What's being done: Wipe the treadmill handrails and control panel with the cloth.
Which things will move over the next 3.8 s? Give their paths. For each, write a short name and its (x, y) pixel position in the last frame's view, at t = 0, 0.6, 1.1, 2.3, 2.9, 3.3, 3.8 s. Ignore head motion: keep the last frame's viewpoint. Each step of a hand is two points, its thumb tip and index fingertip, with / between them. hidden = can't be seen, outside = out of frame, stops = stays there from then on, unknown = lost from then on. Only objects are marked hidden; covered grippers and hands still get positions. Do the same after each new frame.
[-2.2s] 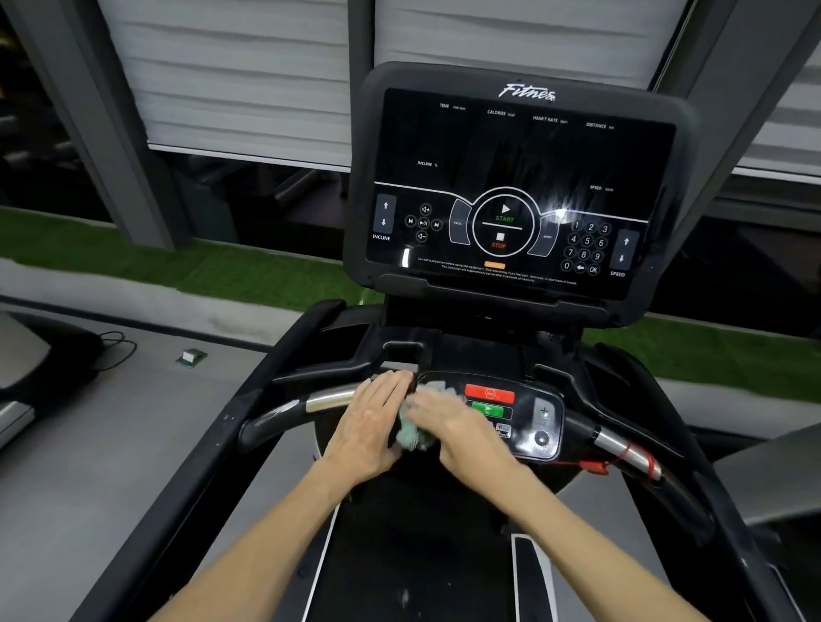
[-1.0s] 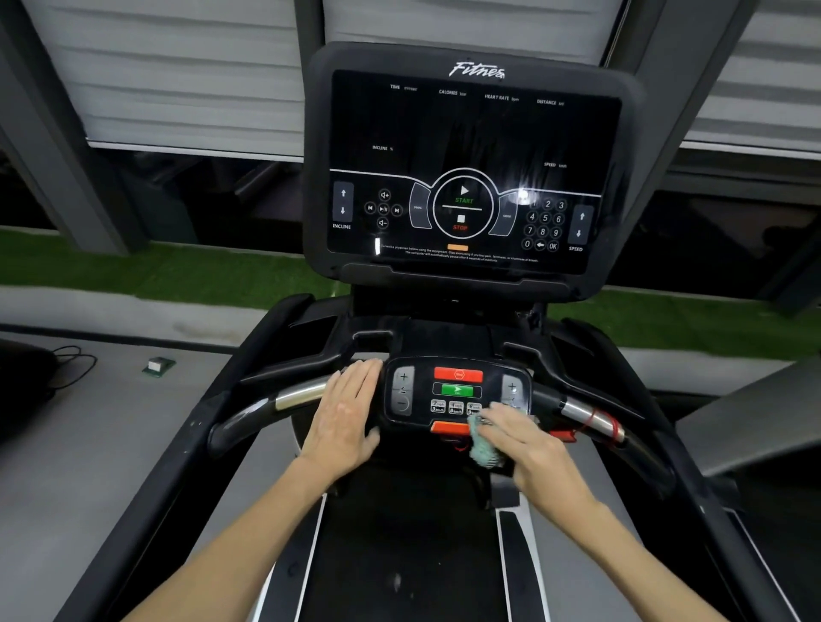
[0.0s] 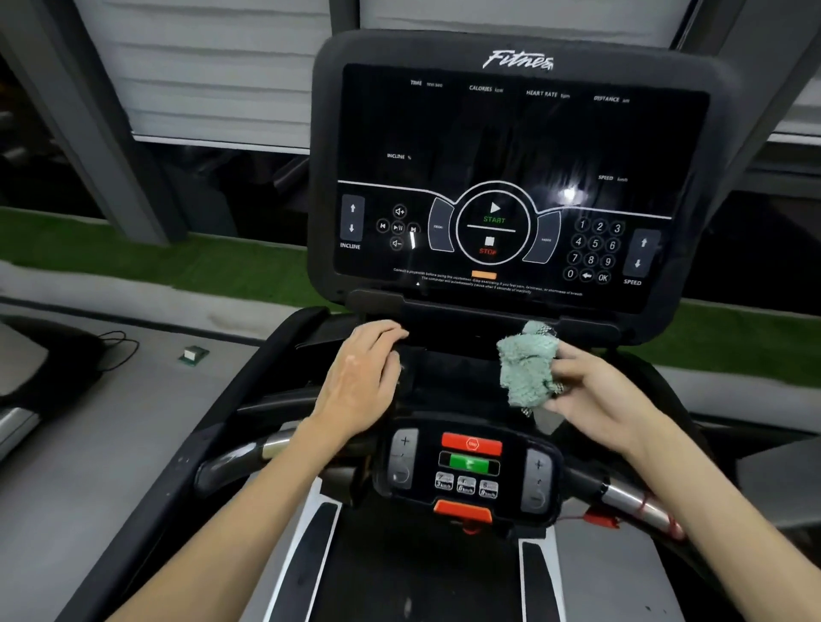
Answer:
green cleaning cloth: (529, 365) (503, 400) (464, 401) (385, 402) (374, 409) (431, 398) (414, 401)
left hand: (392, 351)/(402, 331) (433, 300)/(437, 263) stops
right hand: (540, 371)/(516, 339) (503, 407)/(491, 408) (475, 408)/(463, 414) (393, 392)/(399, 412) (387, 397)/(388, 424) (440, 397)/(419, 400) (428, 397)/(406, 401)

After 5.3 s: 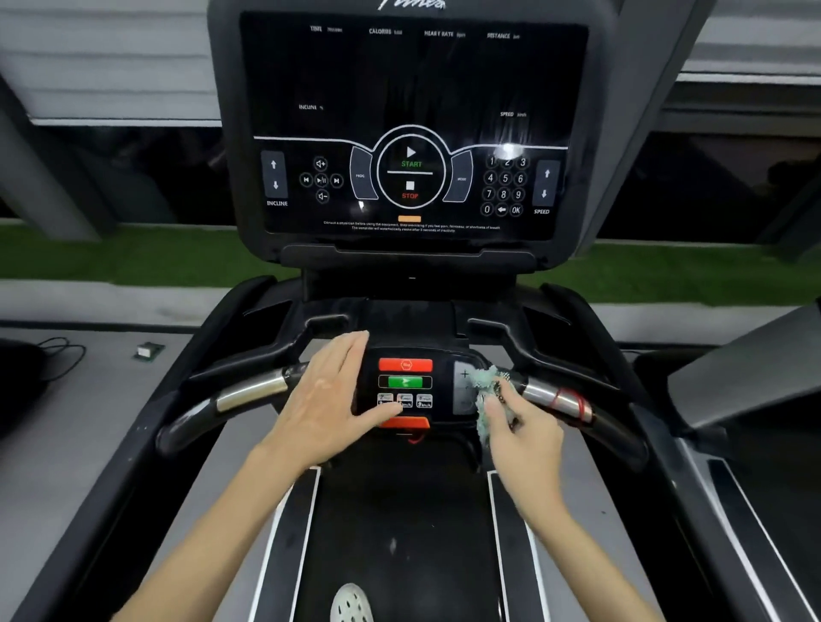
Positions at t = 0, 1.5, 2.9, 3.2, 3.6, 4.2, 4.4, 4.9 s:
green cleaning cloth: (489, 398) (448, 442) (328, 433) (318, 397) (327, 415) (284, 372) (279, 367) (234, 391)
left hand: (400, 404)/(365, 328) (356, 424)/(357, 332) (265, 433)/(254, 356) (254, 440)/(242, 368) (247, 445)/(235, 376) (172, 457)/(155, 437) (165, 464)/(154, 448) (164, 470)/(144, 444)
right hand: (490, 398)/(500, 370) (448, 434)/(444, 425) (337, 430)/(334, 433) (313, 394)/(336, 373) (361, 469)/(319, 426) (315, 397)/(286, 347) (306, 408)/(286, 367) (262, 427)/(239, 390)

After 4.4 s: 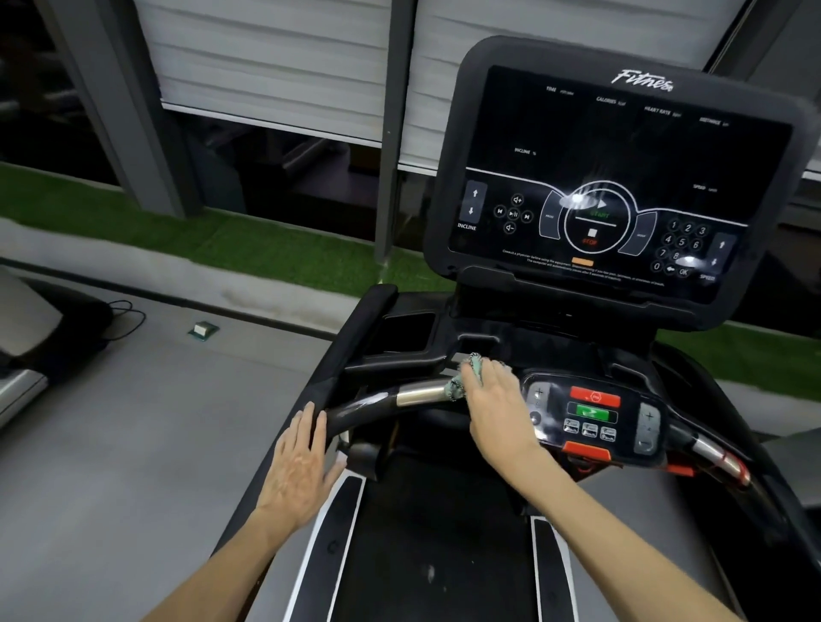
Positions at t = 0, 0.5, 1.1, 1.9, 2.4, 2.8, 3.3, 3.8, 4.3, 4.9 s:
green cleaning cloth: (466, 376) (422, 390) (447, 380) (353, 397) (329, 408) (353, 401) (375, 406) (363, 410) (341, 417) (358, 407)
left hand: (341, 445)/(313, 427) (337, 451)/(306, 422) (340, 456)/(310, 415) (339, 459)/(313, 409) (335, 461)/(312, 407) (335, 462)/(310, 406) (336, 461)/(310, 403) (334, 464)/(310, 405) stops
right hand: (492, 419)/(471, 377) (448, 428)/(425, 389) (466, 409)/(455, 388) (361, 438)/(351, 408) (343, 440)/(333, 426) (362, 443)/(356, 409) (391, 420)/(380, 410) (391, 447)/(368, 425) (367, 448)/(348, 431) (366, 441)/(360, 427)

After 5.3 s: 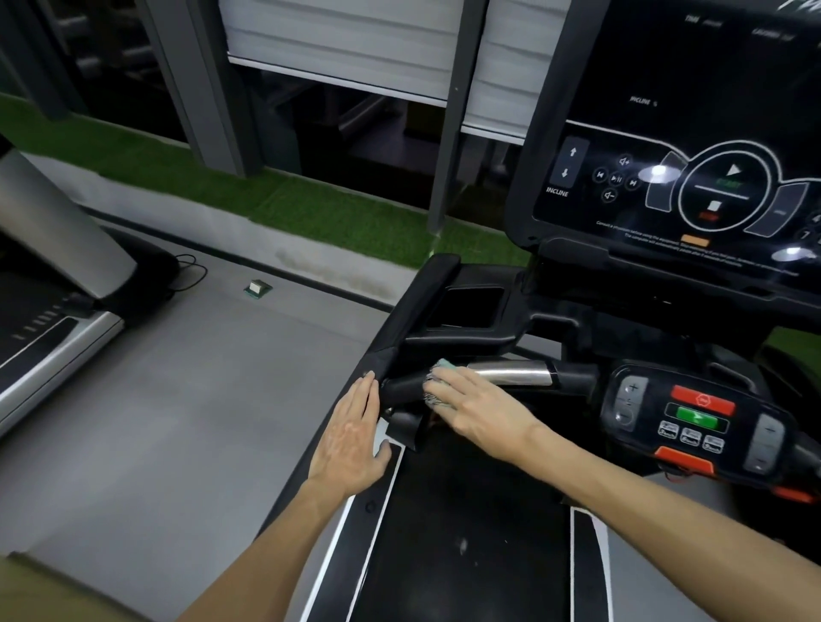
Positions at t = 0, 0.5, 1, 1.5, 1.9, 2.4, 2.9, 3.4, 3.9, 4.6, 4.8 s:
green cleaning cloth: (437, 380) (530, 377) (409, 382) (535, 373) (395, 383) (561, 383) (539, 348) (537, 345) (480, 361) (556, 365) (501, 368)
right hand: (457, 418)/(437, 397) (572, 415)/(532, 380) (427, 403)/(411, 390) (570, 403)/(538, 377) (410, 435)/(398, 417) (604, 433)/(562, 389) (537, 334)/(539, 321) (558, 349)/(547, 322) (509, 393)/(482, 363) (598, 424)/(559, 363) (534, 401)/(507, 360)

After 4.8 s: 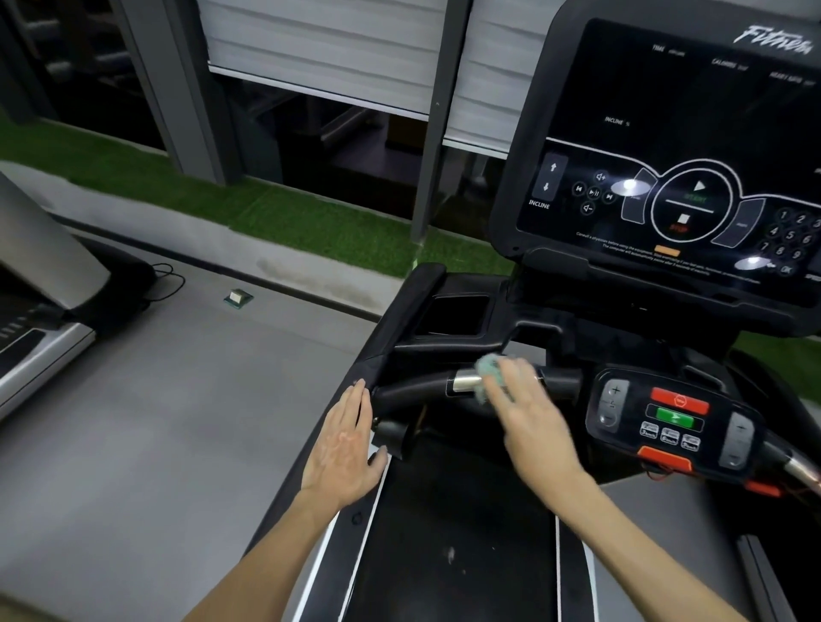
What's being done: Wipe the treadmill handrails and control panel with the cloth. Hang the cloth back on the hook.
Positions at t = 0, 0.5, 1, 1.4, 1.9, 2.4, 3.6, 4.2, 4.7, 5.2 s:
green cleaning cloth: (489, 375) (394, 393) (534, 357) (491, 292) (446, 218) (312, 347) hidden hidden hidden hidden
left hand: (385, 446)/(365, 386) (378, 448)/(363, 387) (383, 440)/(367, 389) (477, 282)/(487, 267) (400, 167)/(418, 191) (184, 307)/(232, 348) unknown
right hand: (522, 406)/(495, 367) (416, 432)/(395, 394) (547, 387)/(525, 360) (485, 318)/(491, 259) (468, 205)/(420, 208) (289, 329)/(290, 411) unknown

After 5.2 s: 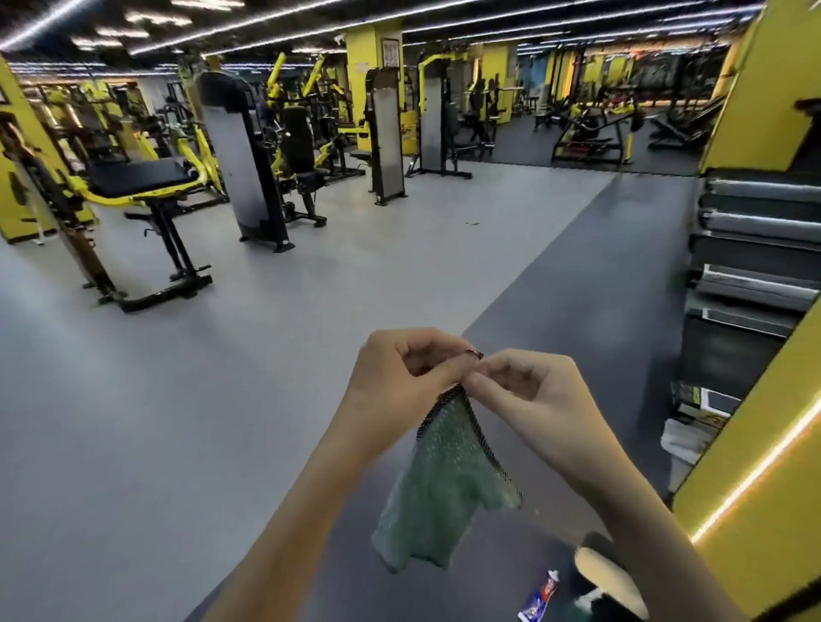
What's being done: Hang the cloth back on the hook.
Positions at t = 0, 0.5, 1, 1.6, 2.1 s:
green cleaning cloth: (446, 485) (653, 320) (785, 325) outside outside
left hand: (475, 362)/(477, 358) (680, 259)/(687, 258) outside outside outside
right hand: (464, 376)/(460, 384) (676, 264)/(671, 270) outside outside outside

